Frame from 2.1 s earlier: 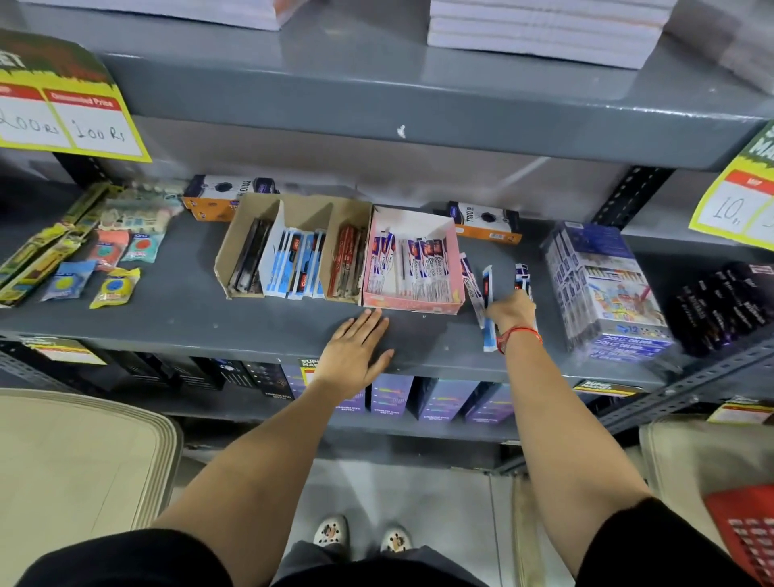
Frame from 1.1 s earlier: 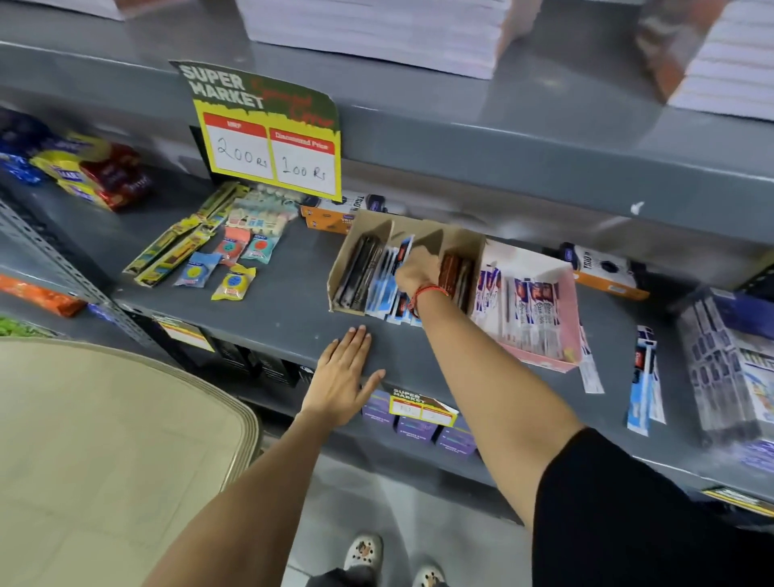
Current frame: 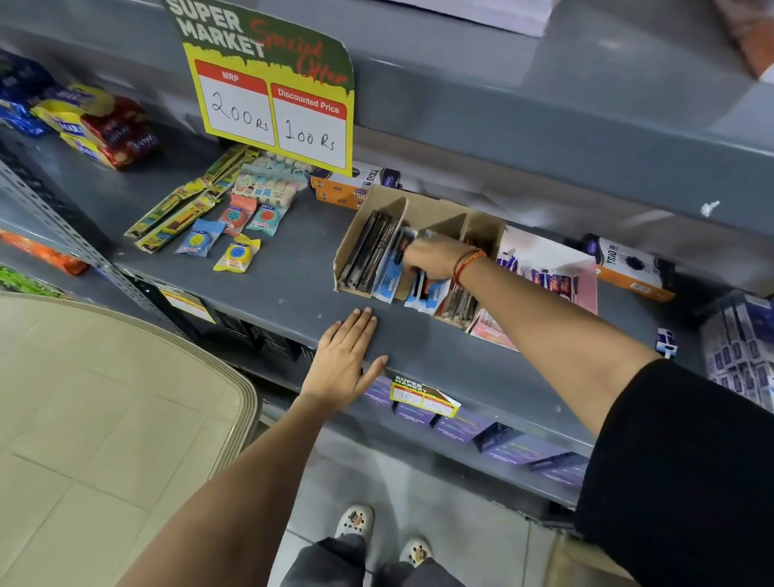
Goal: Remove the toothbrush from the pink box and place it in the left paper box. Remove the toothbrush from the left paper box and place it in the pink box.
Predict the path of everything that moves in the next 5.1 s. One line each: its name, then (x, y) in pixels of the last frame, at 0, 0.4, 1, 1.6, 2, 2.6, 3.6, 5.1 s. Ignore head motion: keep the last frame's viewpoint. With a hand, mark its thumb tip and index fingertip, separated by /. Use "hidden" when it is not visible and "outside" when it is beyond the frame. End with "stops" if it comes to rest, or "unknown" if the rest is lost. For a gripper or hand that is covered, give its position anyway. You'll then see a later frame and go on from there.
white and purple toothbrush packet: (607, 360) (607, 360) (607, 360) (607, 360) (607, 330) (645, 305) (532, 294) hidden
left hand: (383, 355)/(372, 317) (384, 353)/(371, 316) (386, 354)/(373, 320) (407, 359)/(400, 332) (447, 362)/(441, 341) (458, 367)/(445, 337) stops
right hand: (431, 267)/(417, 272) (406, 238)/(402, 232) (429, 247)/(427, 226) (440, 255)/(436, 244) (623, 336)/(626, 338) (643, 327)/(635, 330) (537, 309)/(531, 308) (513, 306)/(512, 296)

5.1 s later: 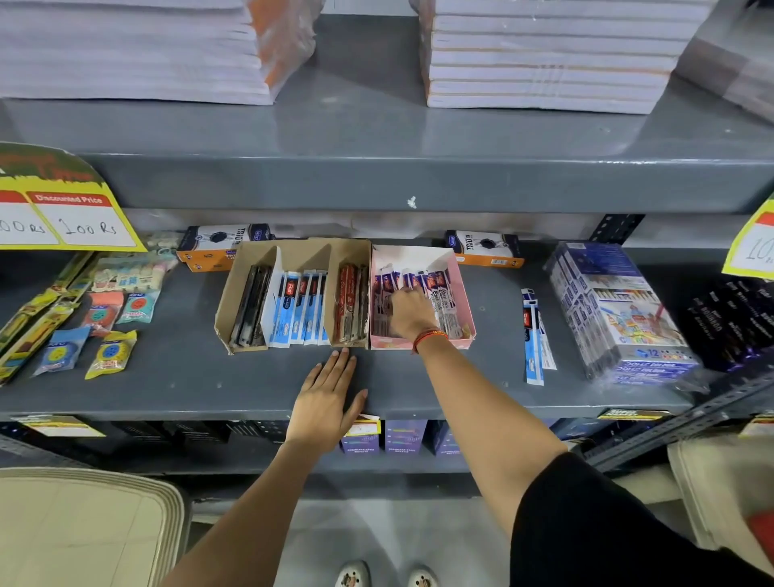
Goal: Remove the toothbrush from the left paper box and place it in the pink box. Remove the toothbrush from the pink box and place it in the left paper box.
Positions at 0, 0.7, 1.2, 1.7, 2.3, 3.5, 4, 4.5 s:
blue toothbrush packet: (532, 340) (532, 340) (529, 321) (404, 266) (300, 287) hidden hidden hidden
white and purple toothbrush packet: (543, 334) (543, 334) (543, 334) (543, 334) (543, 334) (543, 334) (532, 319) (504, 329)
left hand: (363, 388)/(350, 361) (380, 390)/(368, 365) (379, 392)/(367, 364) (359, 392)/(346, 375) (289, 409)/(279, 380) (354, 405)/(348, 383) (377, 403)/(368, 380) (376, 404)/(367, 382)
right hand: (399, 311)/(398, 303) (512, 310)/(516, 305) (531, 347)/(541, 342) (404, 277)/(408, 278) (303, 300)/(301, 294) (403, 293)/(395, 283) (526, 338)/(544, 332) (514, 331)/(530, 324)

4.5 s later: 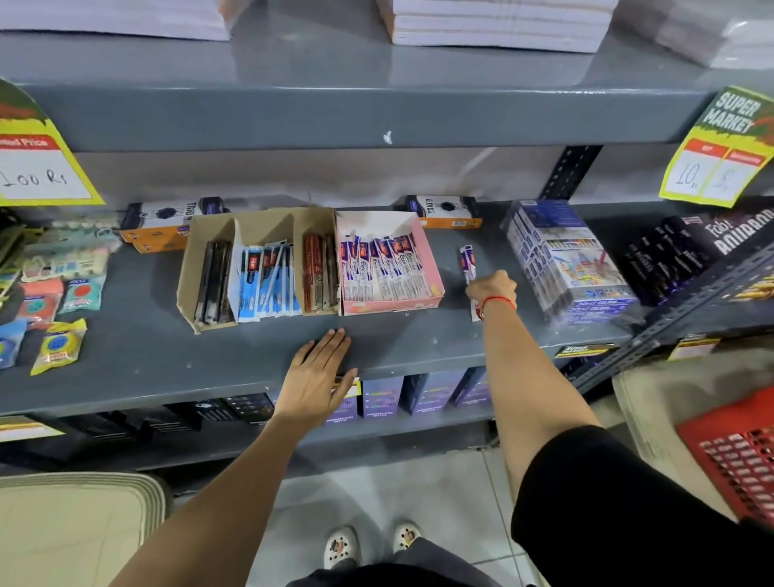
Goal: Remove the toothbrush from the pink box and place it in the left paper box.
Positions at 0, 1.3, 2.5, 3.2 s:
white and purple toothbrush packet: (470, 282) (385, 264) hidden hidden
left hand: (355, 365)/(343, 346) (359, 367)/(342, 335) (388, 296)/(385, 285) (263, 352)/(254, 339)
right hand: (479, 285)/(492, 278) (385, 285)/(385, 283) (414, 277)/(401, 269) (286, 339)/(279, 310)

